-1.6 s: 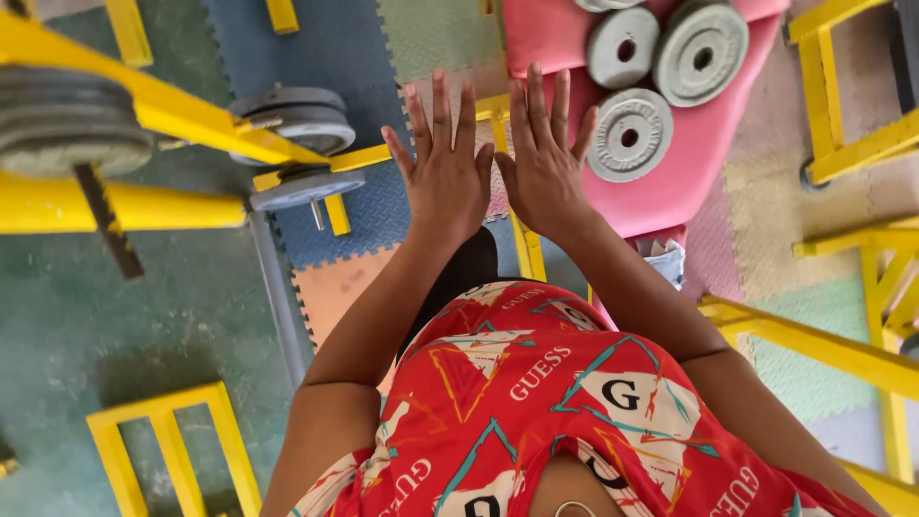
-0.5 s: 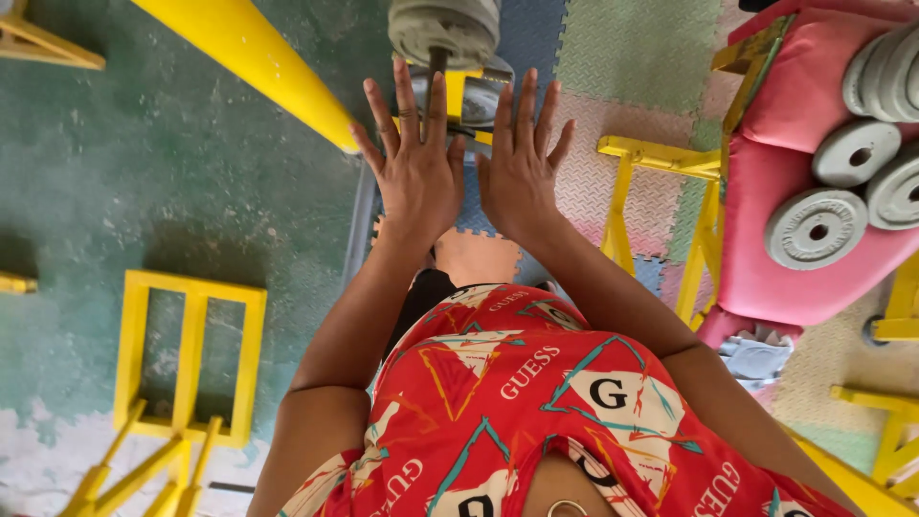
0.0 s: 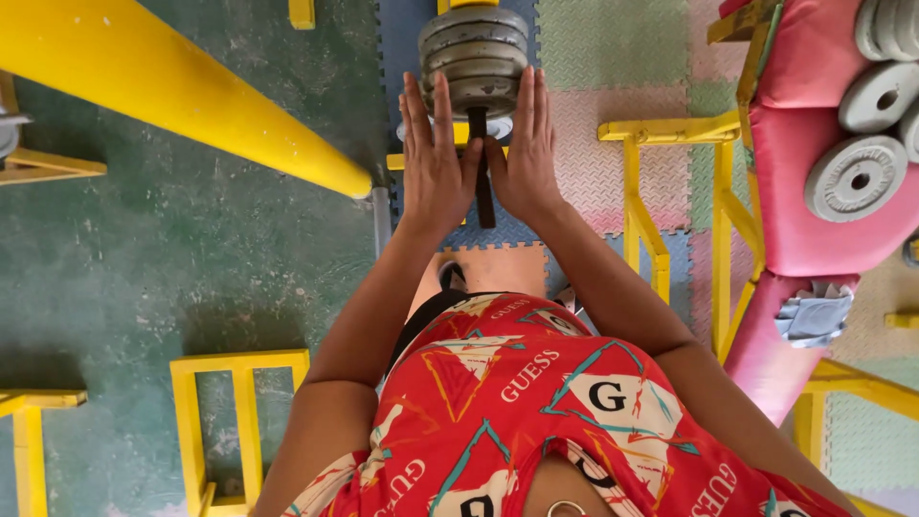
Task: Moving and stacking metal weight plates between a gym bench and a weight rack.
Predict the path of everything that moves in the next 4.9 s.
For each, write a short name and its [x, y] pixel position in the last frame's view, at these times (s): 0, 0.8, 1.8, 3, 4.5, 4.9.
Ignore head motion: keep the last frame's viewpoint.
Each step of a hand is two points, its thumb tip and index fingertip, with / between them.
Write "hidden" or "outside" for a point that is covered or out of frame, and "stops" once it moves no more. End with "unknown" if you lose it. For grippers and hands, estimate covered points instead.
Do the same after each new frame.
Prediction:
olive-gray metal weight plate: [475, 96] [469, 82] [488, 129] [586, 177] outside outside
left hand: [477, 134]/[436, 77] [458, 112]/[438, 63] [459, 144]/[458, 114] [541, 171]/[549, 147] outside outside
right hand: [493, 142]/[532, 77] [499, 126]/[525, 72] [518, 134]/[523, 106] [608, 185]/[627, 159] outside outside

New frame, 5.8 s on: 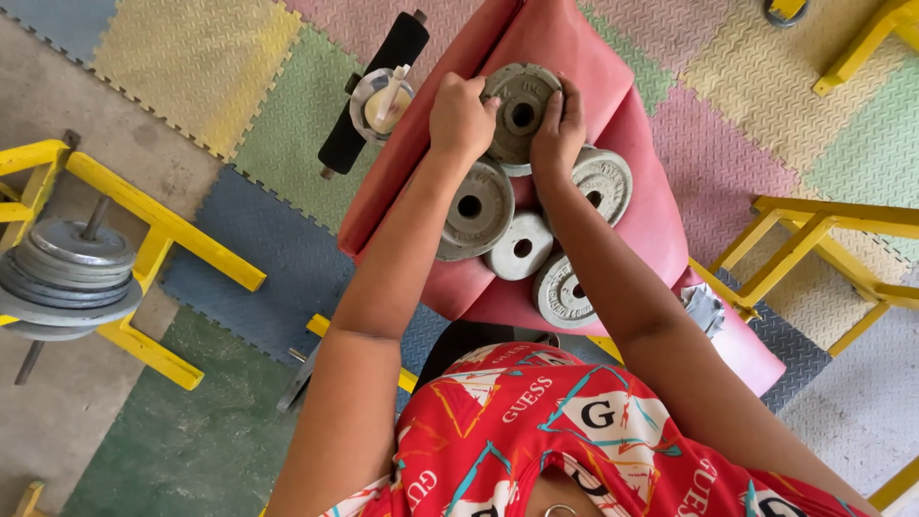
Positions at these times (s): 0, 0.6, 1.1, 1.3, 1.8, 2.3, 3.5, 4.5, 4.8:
olive-gray metal weight plate: [523, 113] [515, 124] [503, 163] [503, 163] [503, 163] [503, 163] hidden hidden hidden
left hand: [496, 98]/[485, 76] [492, 116]/[473, 78] [454, 198]/[435, 152] [450, 217]/[423, 173] [469, 280]/[418, 251] [445, 339]/[390, 326] [274, 466]/[220, 472] [255, 498]/[210, 504] [259, 503]/[224, 499]
right hand: [558, 92]/[557, 75] [552, 107]/[562, 77] [486, 198]/[495, 151] [474, 228]/[479, 178] [487, 279]/[479, 231] [458, 331]/[435, 287] [303, 441]/[258, 416] [295, 468]/[260, 448] [294, 469]/[280, 435]

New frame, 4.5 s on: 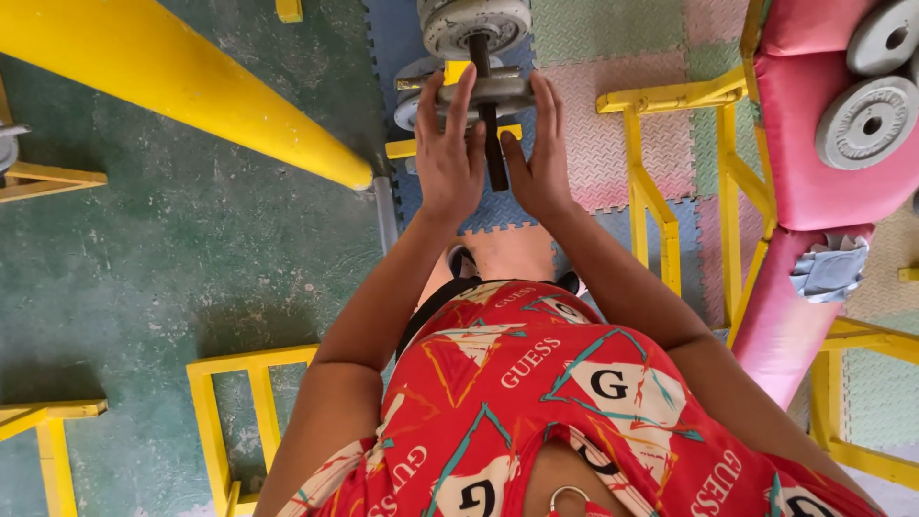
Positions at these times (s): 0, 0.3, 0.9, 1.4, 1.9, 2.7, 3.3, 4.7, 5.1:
light gray metal weight plate: [485, 92] [496, 132] [521, 185] [556, 219] [706, 188] outside [876, 39] [783, 81] [802, 72]
left hand: [479, 121]/[469, 73] [475, 129]/[456, 89] [498, 174]/[487, 161] [527, 213]/[519, 200] [624, 189]/[618, 178] [832, 101]/[825, 93] [812, 41]/[808, 22] [757, 77]/[730, 65] [776, 84]/[760, 41]
right hand: [510, 136]/[537, 77] [542, 130]/[544, 89] [538, 165]/[543, 155] [569, 198]/[572, 187] [696, 191]/[710, 165] [893, 111]/outside [876, 52]/[896, 28] [823, 83]/[847, 60] [805, 87]/[869, 53]

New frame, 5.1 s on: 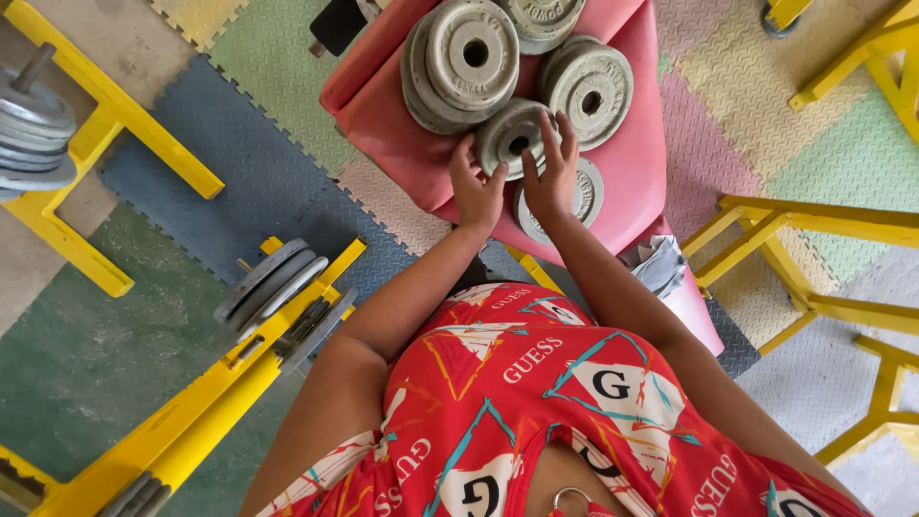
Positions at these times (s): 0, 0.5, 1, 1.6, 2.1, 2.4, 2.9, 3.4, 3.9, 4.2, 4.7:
light gray metal weight plate: [517, 141] [578, 55] stops
small gray metal weight plate: [172, 401] [172, 401] [172, 401] [172, 401] [172, 401] [172, 401] [172, 401] [172, 401] [172, 401] [172, 401] [308, 291]
left hand: [505, 163]/[472, 135] [533, 155]/[497, 126] [512, 179]/[466, 161] [478, 225]/[430, 218] [415, 292]/[372, 286] [391, 310]/[349, 303] [385, 322]/[343, 311] [380, 319]/[339, 307] [338, 295]/[294, 285] [331, 294]/[280, 289] [324, 304]/[266, 295]
right hand: [526, 153]/[543, 113] [535, 162]/[548, 118] [532, 181]/[535, 133] [492, 221]/[482, 176] [422, 290]/[408, 248] [400, 304]/[389, 259] [395, 311]/[386, 267] [387, 297]/[379, 251] [359, 264]/[345, 221] [355, 262]/[340, 215] [358, 271]/[342, 215]

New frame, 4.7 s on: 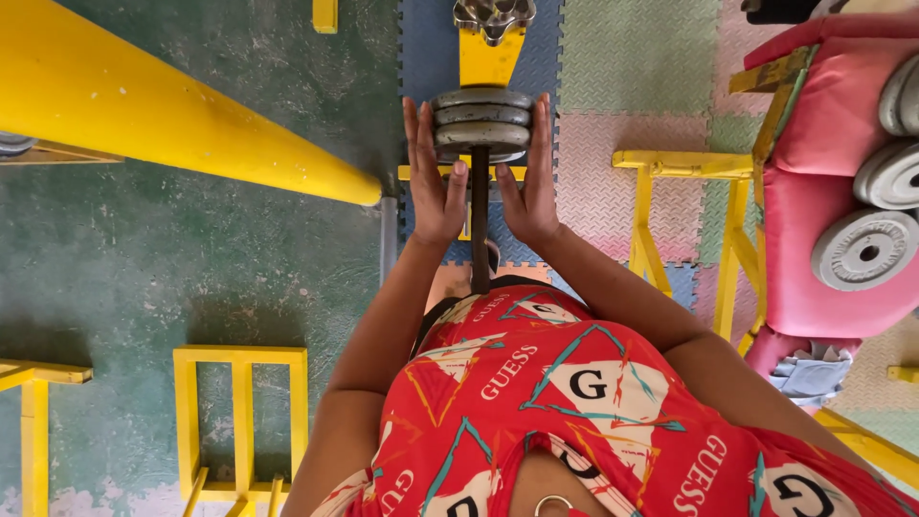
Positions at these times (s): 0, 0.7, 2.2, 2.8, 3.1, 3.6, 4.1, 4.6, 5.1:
small gray metal weight plate: [481, 136] [463, 202] [581, 403] [713, 379] [757, 337] [739, 299] [672, 280] [652, 295] [657, 295]
left hand: [459, 161]/[422, 106] [458, 186]/[425, 136] [533, 332]/[544, 309] [627, 312]/[640, 286] [675, 285]/[685, 262] [685, 261]/[693, 241] [641, 256]/[639, 239] [627, 303]/[628, 250] [625, 309]/[638, 252]
right hand: [501, 163]/[543, 106] [483, 210]/[526, 151] [590, 367]/[614, 354] [688, 341]/[721, 328] [737, 319]/[772, 304] [735, 294]/[758, 287] [669, 281]/[690, 283] [659, 289]/[678, 289] [656, 303]/[687, 297]

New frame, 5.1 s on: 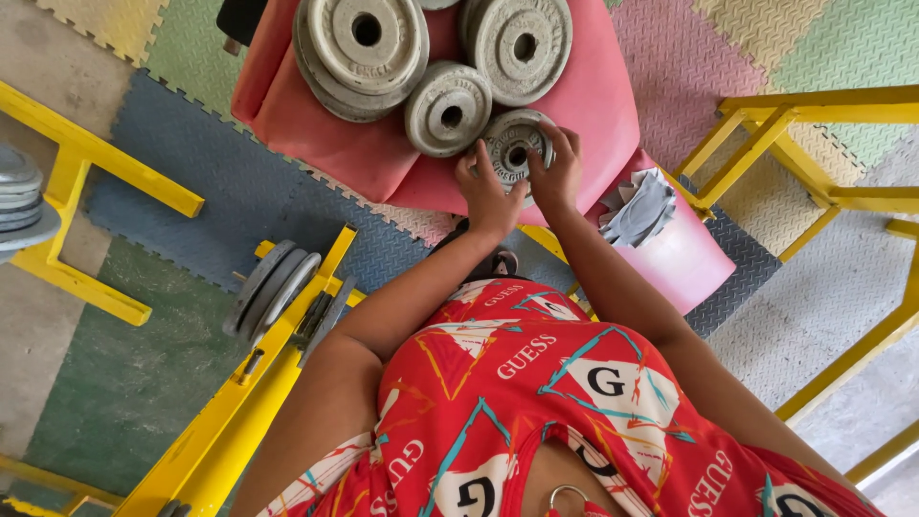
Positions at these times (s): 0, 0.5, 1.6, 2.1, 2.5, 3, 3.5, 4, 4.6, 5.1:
small gray metal weight plate: [517, 152] outside stops
small dark gray metal weight plate: [101, 489] [101, 489] [101, 489] [101, 489] [101, 489] [101, 489] [101, 489] [101, 489] [123, 342] [222, 368]
left hand: [523, 182]/[476, 141] [517, 166]/[486, 117] [519, 162]/[472, 151] [488, 217]/[446, 212] [444, 248]/[405, 247] [376, 274]/[344, 268] [330, 275]/[280, 267] [281, 274]/[219, 290] [306, 209]/[233, 221] [348, 210]/[281, 214]
right hand: [533, 153]/[543, 122] [527, 158]/[548, 105] [531, 185]/[514, 135] [498, 221]/[467, 183] [453, 244]/[420, 206] [416, 251]/[382, 210] [353, 236]/[318, 199] [309, 245]/[258, 208] [335, 226]/[291, 163] [369, 220]/[334, 157]

